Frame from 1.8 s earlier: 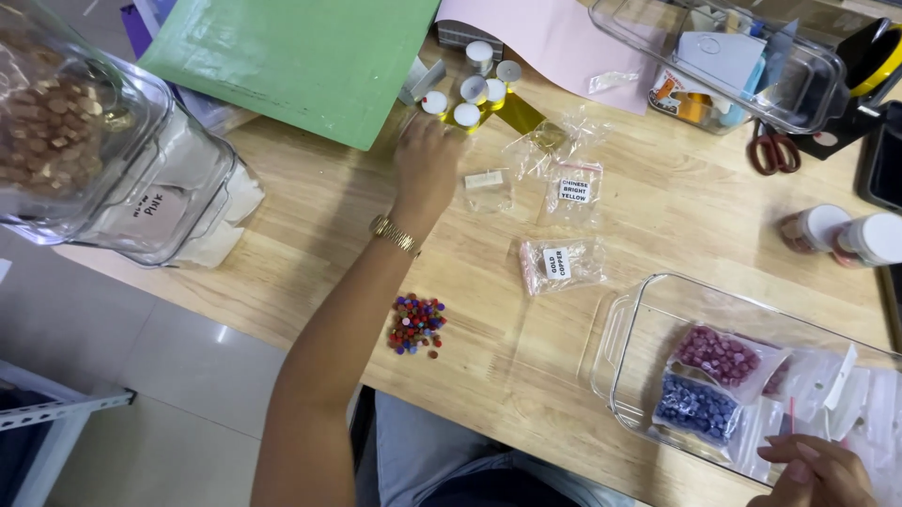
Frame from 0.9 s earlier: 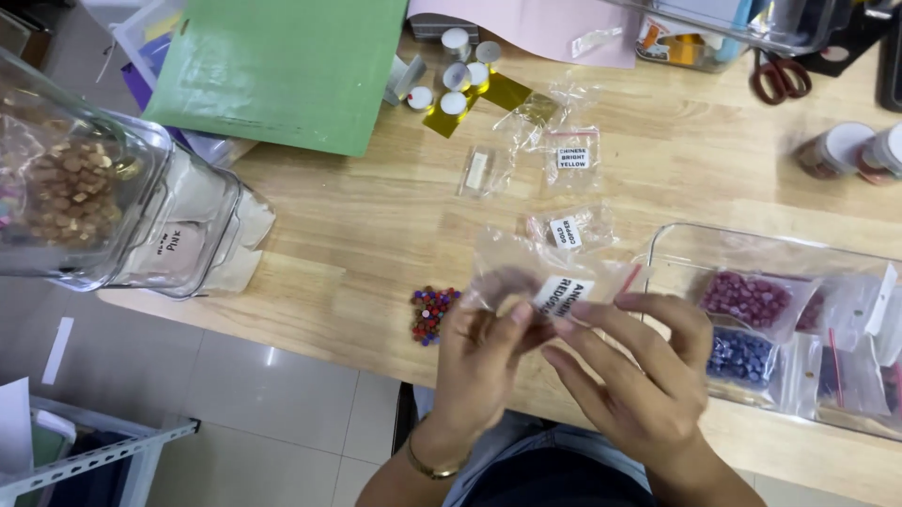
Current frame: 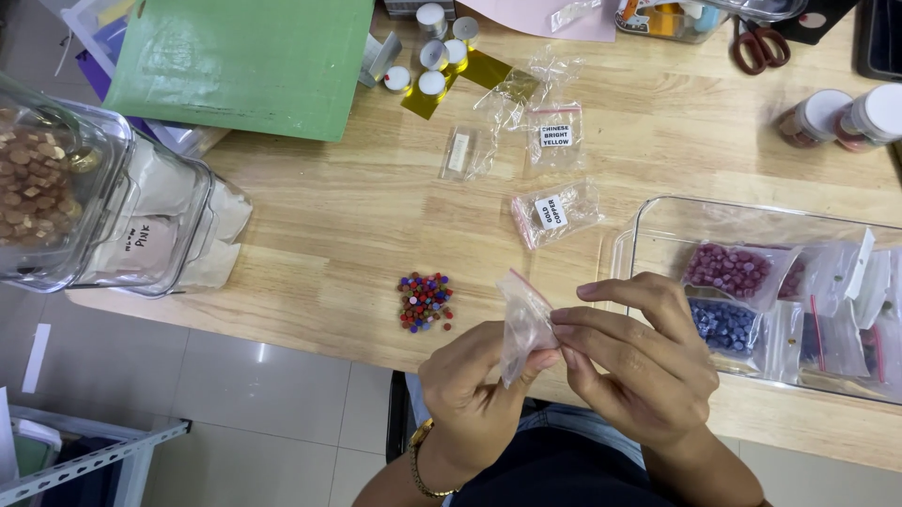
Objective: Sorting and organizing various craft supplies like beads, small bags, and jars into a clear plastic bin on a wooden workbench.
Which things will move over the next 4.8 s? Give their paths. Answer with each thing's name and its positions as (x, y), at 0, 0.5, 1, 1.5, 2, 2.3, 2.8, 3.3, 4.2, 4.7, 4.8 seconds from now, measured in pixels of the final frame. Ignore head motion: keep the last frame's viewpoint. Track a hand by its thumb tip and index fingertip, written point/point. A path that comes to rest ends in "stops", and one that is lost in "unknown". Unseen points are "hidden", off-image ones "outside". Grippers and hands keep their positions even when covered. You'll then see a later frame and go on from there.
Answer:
clear zip bag with red seal: (526, 324) (536, 337) (523, 330) (530, 330) (521, 329) (528, 330) (523, 325) (530, 325) (513, 336) (503, 325) (504, 325)
left hand: (556, 353)/(537, 340) (528, 344)/(535, 345) (521, 343)/(536, 346) (528, 343)/(534, 335) (496, 341)/(515, 342) (522, 341)/(524, 339) (485, 339)/(514, 336) (498, 340)/(525, 336) (525, 358)/(514, 334) (509, 346)/(501, 322) (511, 349)/(513, 329)
right hand: (565, 340)/(562, 333) (554, 354)/(555, 347) (548, 358)/(548, 341) (544, 334)/(554, 345) (536, 349)/(543, 341) (538, 338)/(549, 343) (537, 345)/(545, 345) (534, 342)/(544, 343) (546, 358)/(551, 365) (520, 379)/(549, 326) (520, 357)/(540, 337)

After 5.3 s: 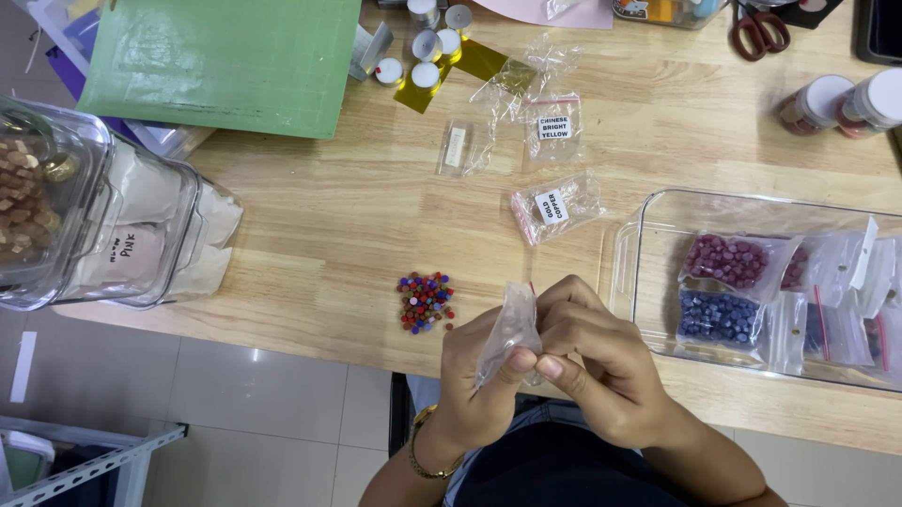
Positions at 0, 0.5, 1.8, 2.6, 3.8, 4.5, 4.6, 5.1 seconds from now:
clear zip bag with red seal: (510, 331) (514, 338) (521, 337) (522, 358) (463, 311) (422, 385) (424, 381) (392, 384)
white sticker label: hidden (541, 333) (587, 355) (610, 363) hidden hidden hidden hidden
left hand: (526, 349)/(524, 373) (521, 352)/(515, 387) (506, 350)/(491, 379) (486, 361)/(474, 394) (457, 333)/(460, 315) (460, 451)/(420, 434) (458, 447)/(438, 441) (404, 423)/(404, 441)
right hand: (544, 363)/(540, 377) (559, 366)/(563, 388) (606, 348)/(600, 369) (643, 352)/(639, 377) unknown

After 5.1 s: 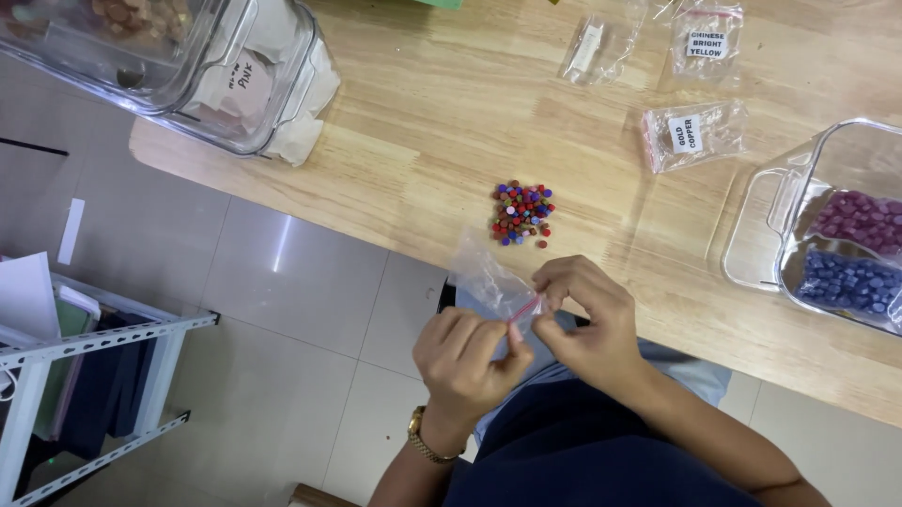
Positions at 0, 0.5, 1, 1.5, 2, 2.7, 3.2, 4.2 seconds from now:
clear zip bag with red seal: (496, 282) (503, 273) (495, 300) (456, 260) (487, 174) (533, 147) (533, 143) (448, 135)
bunch of multicolored wax beads: (523, 213) (523, 213) (523, 213) (517, 180) (512, 153) (581, 110) (575, 111) (543, 154)
left hand: (512, 318)/(501, 339) (545, 316)/(525, 322) (522, 312)/(496, 266) (483, 270)/(444, 228) (511, 191)/(481, 144) (556, 167)/(532, 117) (560, 165)/(533, 109) (491, 125)/(430, 95)
right hand: (539, 302)/(550, 313) (541, 279)/(530, 305) (522, 273)/(515, 266) (487, 189)/(497, 181) (516, 125)/(531, 139) (594, 43)/(588, 77) (594, 60)/(580, 50) (522, 182)/(553, 95)

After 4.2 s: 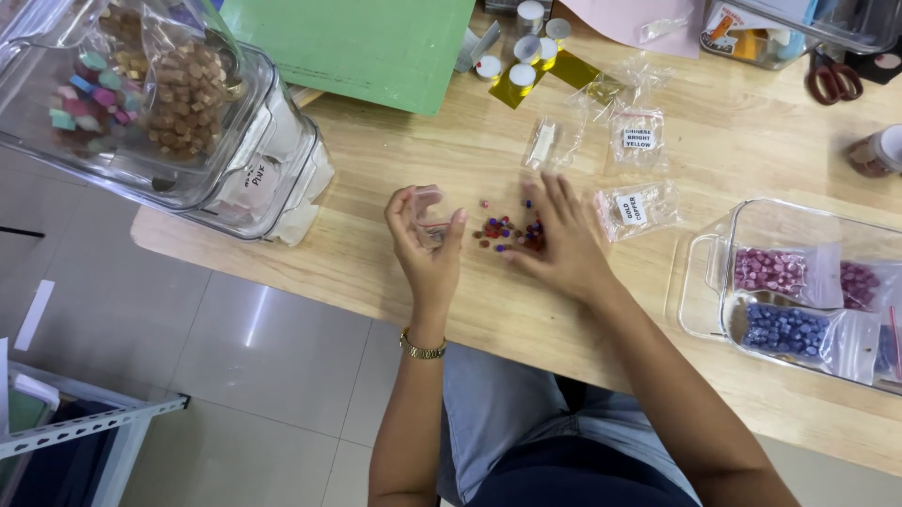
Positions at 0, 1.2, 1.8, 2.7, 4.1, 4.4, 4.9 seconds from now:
clear zip bag with red seal: (430, 221) (482, 219) (510, 204) (505, 208) (472, 212) (474, 212) (459, 214)
bunch of multicolored wax beads: (513, 232) (569, 164) (547, 172) (499, 223) (469, 223) (468, 228) (457, 225)
left hand: (467, 212)/(414, 189) (511, 227)/(474, 186) (539, 223)/(508, 174) (538, 222)/(501, 175) (512, 222)/(464, 180) (516, 221)/(469, 178) (494, 208)/(453, 174)
right hand: (497, 258)/(517, 184) (580, 112)/(567, 153) (566, 108)/(549, 145) (569, 129)/(541, 104) (527, 186)/(525, 177) (484, 193)/(481, 182) (478, 196)/(465, 182)

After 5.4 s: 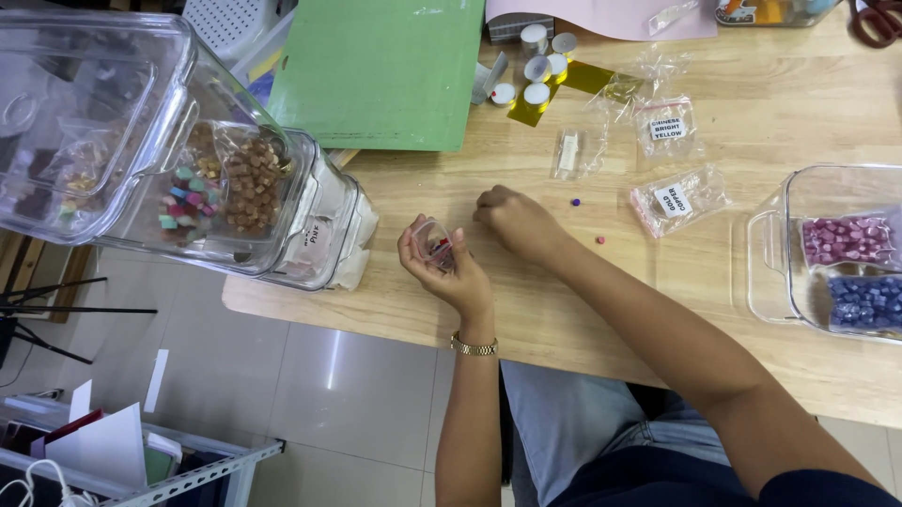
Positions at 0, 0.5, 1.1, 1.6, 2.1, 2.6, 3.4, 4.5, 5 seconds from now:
clear zip bag with red seal: (434, 246) (445, 244) (454, 244) (472, 243) (516, 237) (511, 240) (526, 248) (763, 364) (808, 336)
bunch of multicolored wax beads: (441, 253) (451, 251) (458, 250) (473, 249) (510, 249) (510, 248) (524, 258) (783, 366) (819, 349)
left hand: (458, 226)/(404, 229) (472, 228)/(418, 228) (482, 230)/(429, 225) (505, 231)/(454, 218) (557, 246)/(511, 209) (544, 243)/(507, 214) (565, 260)/(521, 220) (824, 365)/(802, 328) (878, 334)/(846, 291)
right hand: (491, 222)/(482, 223) (539, 224)/(537, 225) (579, 219)/(578, 218) (598, 269)/(593, 270) (564, 227)/(557, 217) (533, 227)/(510, 216) (538, 245)/(533, 238) (895, 338)/(877, 327) outside

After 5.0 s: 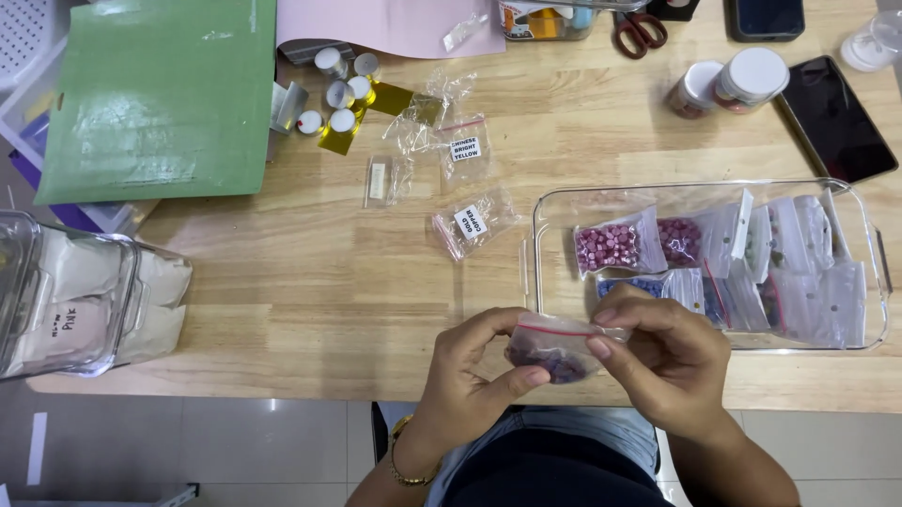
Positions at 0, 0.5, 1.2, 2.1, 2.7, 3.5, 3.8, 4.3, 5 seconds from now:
clear zip bag with red seal: (557, 346) (569, 335) (553, 351) (604, 229) (550, 157) stops
bunch of multicolored wax beads: (552, 363) (560, 344) (537, 354) (578, 233) (557, 168) stops
zip bag labeled Gold Copper: (472, 223) (472, 223) (472, 223) (472, 223) (492, 234) (460, 111) (450, 105) (444, 106) (391, 139)
zip bag labeled Chinese Bright Yellow: (465, 148) (465, 148) (465, 148) (465, 148) (465, 153) (462, 82) (447, 97) (441, 99) (379, 126)
small clear wrapper with white strip: (379, 182) (379, 182) (379, 182) (384, 191) (487, 238) hidden hidden hidden hidden
crumpled clear plastic wrapper: (427, 115) (427, 115) (427, 115) (427, 115) (427, 115) (445, 53) (435, 71) (427, 70) (374, 106)
left hand: (547, 366)/(535, 323) (550, 342)/(549, 331) (552, 360)/(548, 347) (368, 208)/(366, 206) (477, 245)/(474, 243) (443, 113)/(436, 117) (430, 104)/(427, 88) (417, 79)/(422, 74) (381, 129)/(356, 108)
right hand: (591, 343)/(603, 329) (570, 342)/(565, 333) (562, 358)/(557, 341) (650, 228)/(636, 222) (475, 142)/(478, 109) (470, 77)/(467, 63) (446, 87)/(443, 76) (439, 90)/(446, 78) (461, 47)/(458, 47)

